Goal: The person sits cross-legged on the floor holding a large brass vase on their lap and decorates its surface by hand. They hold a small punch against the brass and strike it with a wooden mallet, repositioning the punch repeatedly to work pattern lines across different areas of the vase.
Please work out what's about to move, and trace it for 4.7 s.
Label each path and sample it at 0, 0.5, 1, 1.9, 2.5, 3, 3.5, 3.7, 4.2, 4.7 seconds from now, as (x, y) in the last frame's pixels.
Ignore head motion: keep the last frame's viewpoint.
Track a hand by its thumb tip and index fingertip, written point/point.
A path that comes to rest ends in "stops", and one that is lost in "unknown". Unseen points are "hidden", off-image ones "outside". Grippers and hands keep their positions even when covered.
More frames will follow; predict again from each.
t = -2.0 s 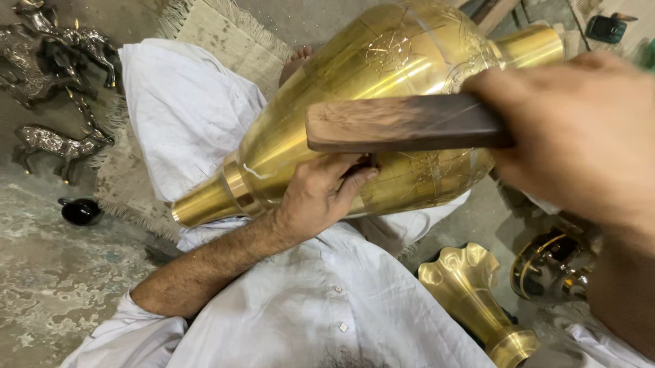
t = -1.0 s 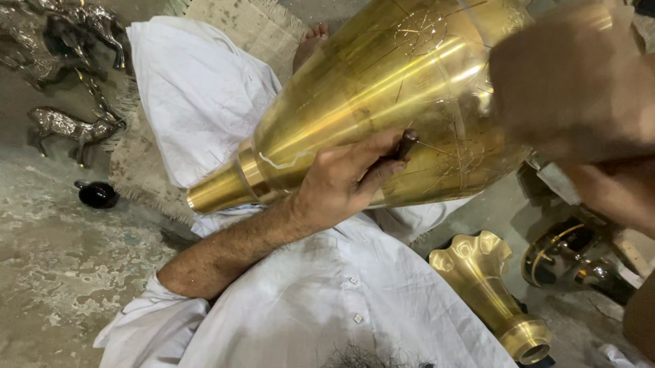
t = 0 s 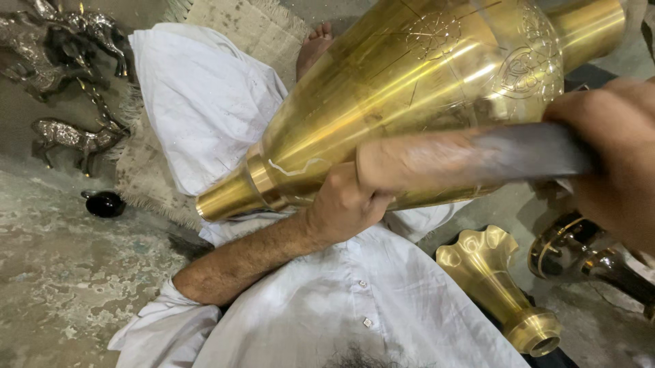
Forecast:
wooden mallet stick: (491, 155) (456, 172) (431, 157) (471, 208) (507, 249) (480, 267) (443, 255) (426, 210) (452, 202) (426, 201)
small dark metal punch: (385, 168) (357, 176) (331, 183) (413, 180) (398, 184) (382, 193) (413, 116) (389, 124) (402, 183) (378, 172)
left hand: (398, 180)/(404, 163) (381, 195)/(386, 185) (368, 167)/(358, 143) (389, 179)/(433, 171) (355, 169)/(412, 168) (348, 170)/(396, 187) (399, 147)/(440, 123) (372, 141)/(406, 105) (374, 187)/(419, 173) (351, 170)/(409, 164)
right hand: (546, 180)/(554, 129) (549, 186)/(526, 124) (537, 175)/(531, 138) (464, 215)/(495, 213) (454, 215)/(482, 208) (423, 217)/(447, 220) (402, 211)/(424, 216) (390, 196)/(406, 196) (408, 212)/(427, 210) (427, 218)/(457, 211)

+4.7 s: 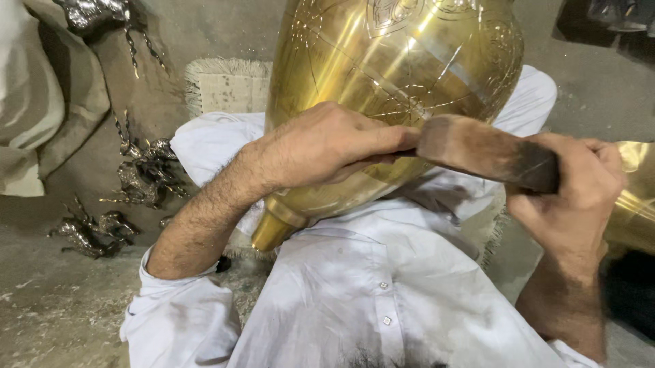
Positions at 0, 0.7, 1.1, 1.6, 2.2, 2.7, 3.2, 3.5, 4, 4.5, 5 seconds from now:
wooden mallet stick: (493, 153) (494, 156) (499, 93) (515, 88) (504, 89) (384, 56) (294, 100) (583, 103) (555, 110) (482, 93) (394, 73)
small dark metal punch: (401, 153) (422, 152) (398, 116) (410, 121) (361, 139) (343, 127) (332, 138) (330, 113) (365, 118) (347, 142) (356, 123)
left hand: (379, 163)/(424, 131) (377, 159)/(420, 149) (380, 145)/(396, 102) (384, 141)/(401, 113) (370, 156)/(376, 128) (352, 147)/(349, 126) (336, 148)/(321, 129) (346, 129)/(336, 102) (372, 134)/(369, 103) (371, 142)/(373, 115) (353, 140)/(355, 116)
right hand: (506, 171)/(537, 149) (459, 172)/(484, 162) (507, 133)/(532, 115) (533, 122)/(554, 89) (530, 113)/(529, 58) (477, 101)/(456, 49) (455, 86)/(436, 58) (501, 128)/(524, 107) (501, 140)/(518, 116) unknown

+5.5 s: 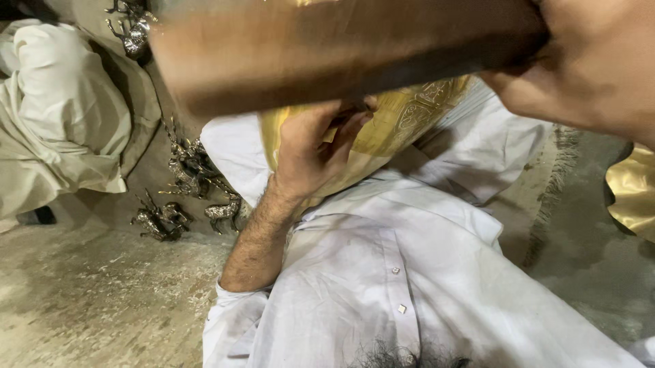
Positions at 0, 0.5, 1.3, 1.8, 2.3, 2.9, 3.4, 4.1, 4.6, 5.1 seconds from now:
wooden mallet stick: (363, 51) (374, 38) (390, 18) (424, 36) (581, 121) (572, 81) hidden hidden (387, 19) (501, 34)
small dark metal punch: (356, 104) (357, 98) (358, 85) (372, 82) (291, 58) hidden hidden (376, 55) (380, 49) (401, 47)
left hand: (361, 122)/(357, 101) (362, 119)/(362, 99) (358, 108)/(357, 81) (358, 97)/(359, 70) (285, 44)/(282, 37) (378, 72)/(372, 67) (373, 74)/(367, 64) (376, 68)/(367, 48) (375, 68)/(372, 30) (385, 73)/(397, 33)

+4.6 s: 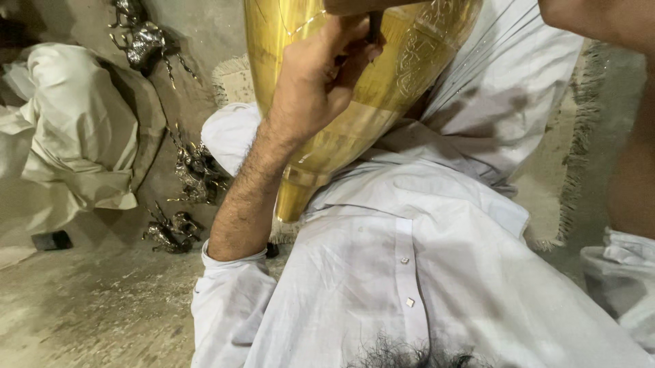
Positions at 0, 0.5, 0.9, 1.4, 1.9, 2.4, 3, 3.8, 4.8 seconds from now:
wooden mallet stick: (379, 5) (496, 3) (590, 33) (568, 60) (506, 108) (481, 100) (586, 120) (493, 114) (582, 144)
small dark metal punch: (375, 27) (395, 20) (417, 31) (422, 59) (424, 77) (420, 88) (422, 97) (416, 105) (405, 120)
left hand: (372, 49)/(363, 6) (382, 51)/(389, 5) (392, 62)/(418, 21) (395, 82)/(434, 45) (391, 86)/(443, 67) (392, 95)/(438, 76) (397, 104)/(430, 86) (394, 117)/(432, 100) (379, 119)/(419, 111)
right hand: (518, 40)/outside (517, 38)/(546, 1) (514, 49)/(550, 25) (495, 81)/(516, 77) (474, 94)/(492, 91) (470, 108)/(495, 99) (473, 105)/(501, 98) (469, 107)/(494, 101) (466, 111)/(499, 103)

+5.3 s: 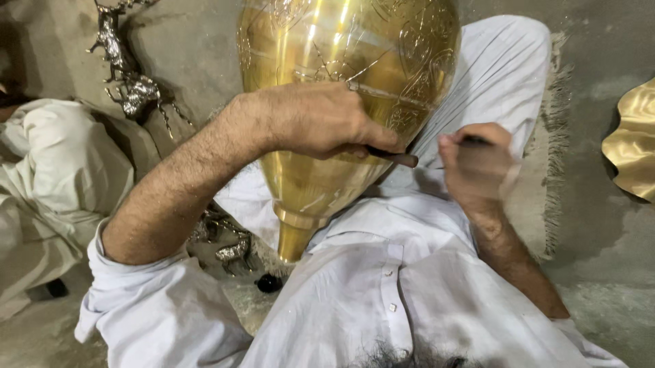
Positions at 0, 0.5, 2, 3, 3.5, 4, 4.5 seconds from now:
wooden mallet stick: (479, 164) (447, 164) (309, 65) (639, 16) (487, 18) (412, 50) (365, 95)
small dark metal punch: (393, 156) (386, 159) (309, 146) (345, 85) (379, 103) (365, 121) hidden
left hand: (371, 161)/(406, 150) (370, 163)/(399, 158) (327, 155)/(306, 136) (369, 108)/(345, 82) (398, 107)/(369, 87) (384, 106)/(366, 95) (378, 109)/(365, 102)
right hand: (445, 136)/(465, 132) (446, 143)/(477, 137) (419, 67)/(397, 16) (549, 74)/(562, 66) (541, 31)/outside (528, 2)/outside outside

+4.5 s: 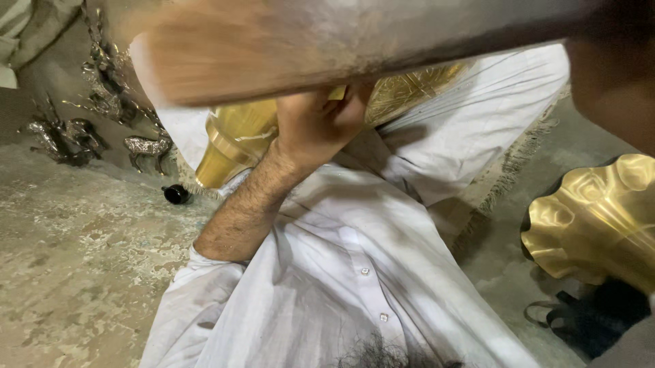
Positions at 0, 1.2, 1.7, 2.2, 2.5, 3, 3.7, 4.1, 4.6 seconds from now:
wooden mallet stick: (368, 43) (387, 20) (444, 40) (506, 61) (545, 75) (513, 70) (506, 76) (555, 120) (543, 126)
small dark metal punch: hidden hidden (408, 26) (409, 36) (415, 41) (426, 51) (419, 54) stops
left hand: (374, 65)/(365, 49) (386, 59)/(386, 20) (396, 52)/(401, 24) (382, 55)/(406, 29) (384, 58)/(418, 22) (391, 61)/(432, 37) (383, 60)/(425, 36) (375, 72)/(420, 39) (376, 75)/(425, 41)
right hand: (568, 20)/(567, 14) (557, 30)/(558, 27) (543, 47)/(549, 38) (520, 68)/(532, 56) (515, 83)/(531, 70) (510, 93)/(532, 79) (510, 103)/(551, 79) (509, 85)/(542, 82) (481, 101)/(522, 89)

